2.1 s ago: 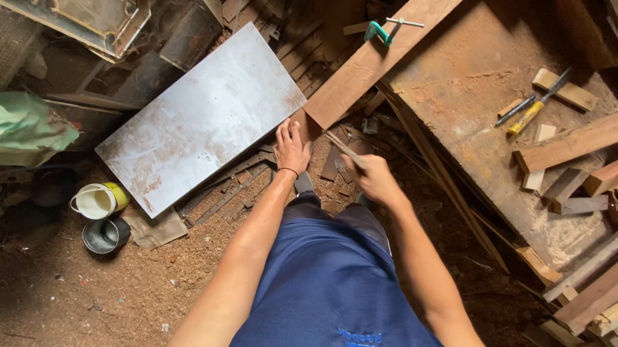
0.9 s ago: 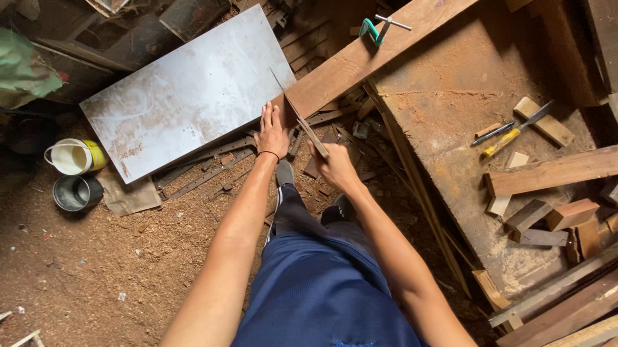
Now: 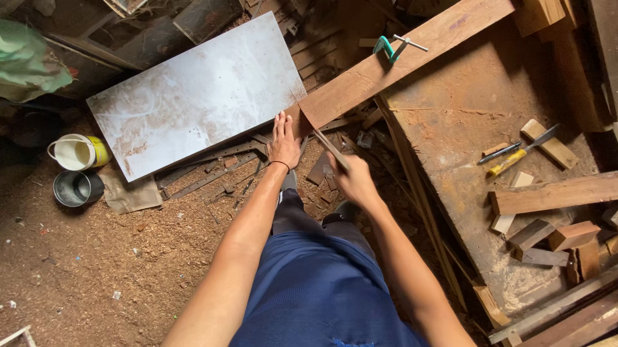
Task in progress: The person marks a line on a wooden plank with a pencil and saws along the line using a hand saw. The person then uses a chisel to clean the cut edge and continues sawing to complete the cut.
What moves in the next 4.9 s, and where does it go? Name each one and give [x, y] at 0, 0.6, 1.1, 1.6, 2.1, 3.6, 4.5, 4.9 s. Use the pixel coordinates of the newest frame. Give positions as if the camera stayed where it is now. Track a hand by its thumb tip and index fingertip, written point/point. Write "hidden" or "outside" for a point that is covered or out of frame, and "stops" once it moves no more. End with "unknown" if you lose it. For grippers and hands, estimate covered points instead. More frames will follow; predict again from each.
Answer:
hand saw with wooden handle: [312, 125] [316, 132] [328, 151] [338, 169] [339, 178] [334, 166] [303, 117] [325, 146]
right hand: [328, 160]/[333, 170] [332, 169]/[334, 172] [344, 193]/[345, 205] [359, 212]/[360, 221] [360, 223]/[357, 224] [360, 214]/[359, 219] [323, 157]/[327, 172] [348, 188]/[344, 193]

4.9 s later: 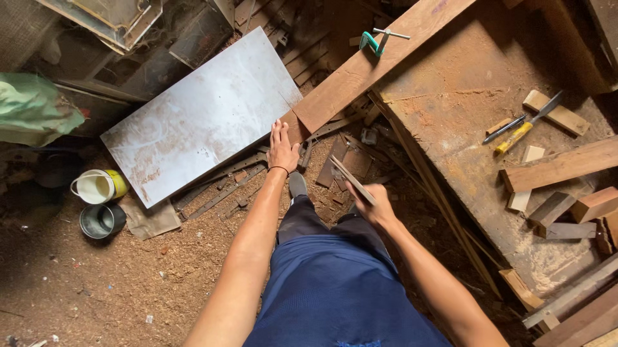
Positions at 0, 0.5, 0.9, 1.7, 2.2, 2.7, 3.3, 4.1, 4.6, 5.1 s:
hand saw with wooden handle: [324, 149] [334, 160] [323, 148] [314, 146] [321, 154] [329, 165] [318, 147] [320, 150] [313, 141] [303, 128]
right hand: [351, 189]/[348, 194] [360, 204]/[360, 209] [347, 188]/[358, 203] [334, 181]/[345, 196] [340, 189]/[350, 204] [349, 198]/[358, 212] [337, 181]/[341, 192] [342, 190]/[352, 206] [334, 176]/[343, 192] [321, 163]/[330, 181]

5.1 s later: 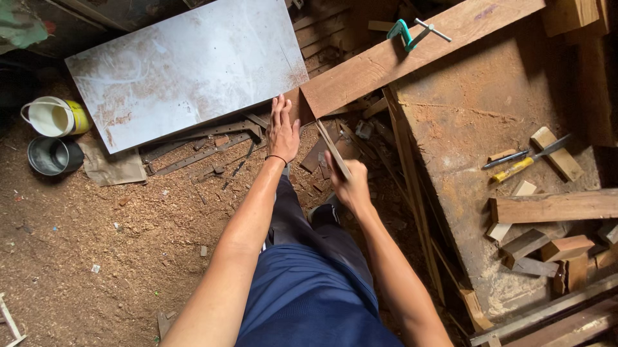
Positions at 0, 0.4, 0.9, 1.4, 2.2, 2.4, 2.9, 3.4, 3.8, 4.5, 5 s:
hand saw with wooden handle: [315, 116] [301, 97] [315, 126] [323, 149] [301, 93] [306, 98] [387, 91] [393, 94] [391, 94] [393, 95] [398, 99]
left hand: [297, 121]/[287, 100] [295, 119]/[286, 98] [298, 121]/[287, 99] [296, 121]/[287, 101] [292, 123]/[289, 99] [294, 121]/[286, 98] [314, 124]/[309, 97] [325, 116]/[294, 72] [316, 104]/[290, 74] [316, 100]/[287, 76] [306, 90]/[285, 73]
right hand: [328, 158]/[334, 178] [317, 149]/[324, 166] [331, 166]/[337, 183] [345, 188]/[346, 199] [307, 121]/[312, 142] [313, 131]/[316, 151] [382, 147]/[374, 165] [387, 156]/[384, 179] [386, 159]/[382, 176] stops

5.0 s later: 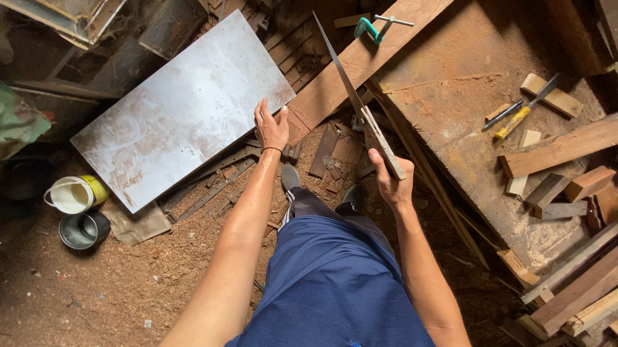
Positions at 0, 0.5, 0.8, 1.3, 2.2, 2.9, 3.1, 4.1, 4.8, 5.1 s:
hand saw with wooden handle: [353, 96] [434, 63] [471, 89] [455, 88] [455, 81] stops
yellow-handled chisel: [527, 109] [527, 109] [527, 109] [527, 109] [525, 107] [493, 111] [414, 118] [326, 144] stops
left hand: [285, 107]/[263, 97] [334, 83]/[326, 85] [400, 112]/[392, 114] [421, 136]/[411, 142] [462, 135]/[456, 131] [451, 127]/[446, 122] [392, 131]/[389, 130] [317, 139]/[335, 147] [312, 133]/[314, 131] [312, 132]/[312, 128]
right hand: [374, 153]/[375, 171] [465, 137]/[444, 164] [479, 147]/[451, 164] [439, 140]/[424, 142] [460, 131]/[468, 130] [445, 160]/[441, 139] [389, 159]/[385, 146] [339, 163]/[342, 172] stops

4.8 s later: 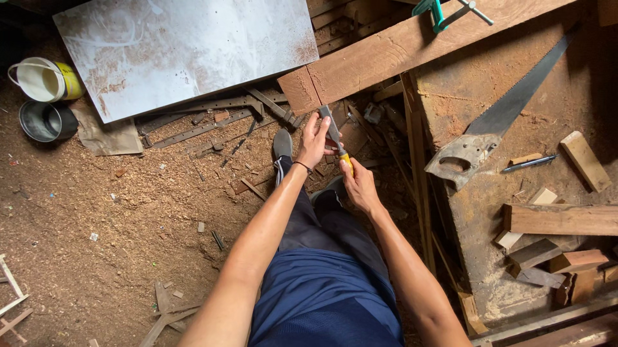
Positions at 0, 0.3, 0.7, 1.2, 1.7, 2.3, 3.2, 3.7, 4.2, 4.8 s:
yellow-handled chisel: [337, 143] [337, 142] [336, 141] [335, 139] [336, 136] [335, 131] [336, 125] [336, 121] stops
left hand: [326, 119]/[328, 115] [326, 118]/[327, 111] [324, 115]/[329, 113] [325, 114]/[335, 124] [325, 109]/[336, 124] [329, 112]/[336, 128] [335, 112]/[344, 132] [335, 110]/[345, 131] [331, 112]/[321, 109] [334, 109]/[330, 86]
right hand: [343, 161]/[346, 173] [343, 161]/[347, 172] [341, 158]/[345, 169] [341, 157]/[344, 167] [341, 153]/[344, 164] [339, 149]/[340, 157] [340, 141]/[340, 147] [340, 137]/[340, 146] [340, 146]/[341, 119] [338, 146]/[340, 115]

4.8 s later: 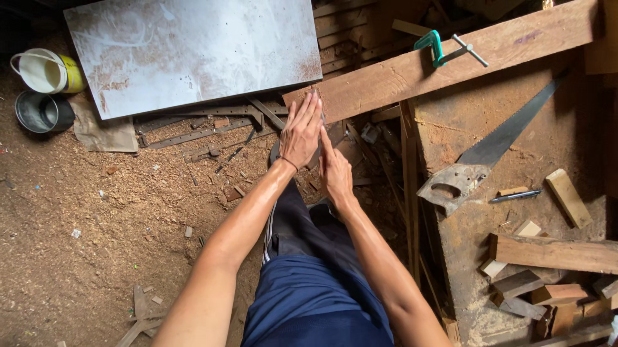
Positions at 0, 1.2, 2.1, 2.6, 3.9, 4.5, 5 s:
yellow-handled chisel: [323, 130] [324, 142] [329, 148] [330, 149] [330, 146] [326, 133] [327, 134]
left hand: [320, 121]/[319, 99] [322, 128]/[320, 109] [326, 146]/[323, 128] [328, 147]/[326, 129] [326, 136]/[325, 120] [324, 126]/[322, 109] [324, 128]/[323, 110]
right hand: [321, 156]/[325, 126] [326, 171]/[328, 141] [331, 178]/[333, 149] [332, 177]/[334, 149] [332, 174]/[333, 144] [331, 160]/[331, 133] [329, 161]/[330, 133]

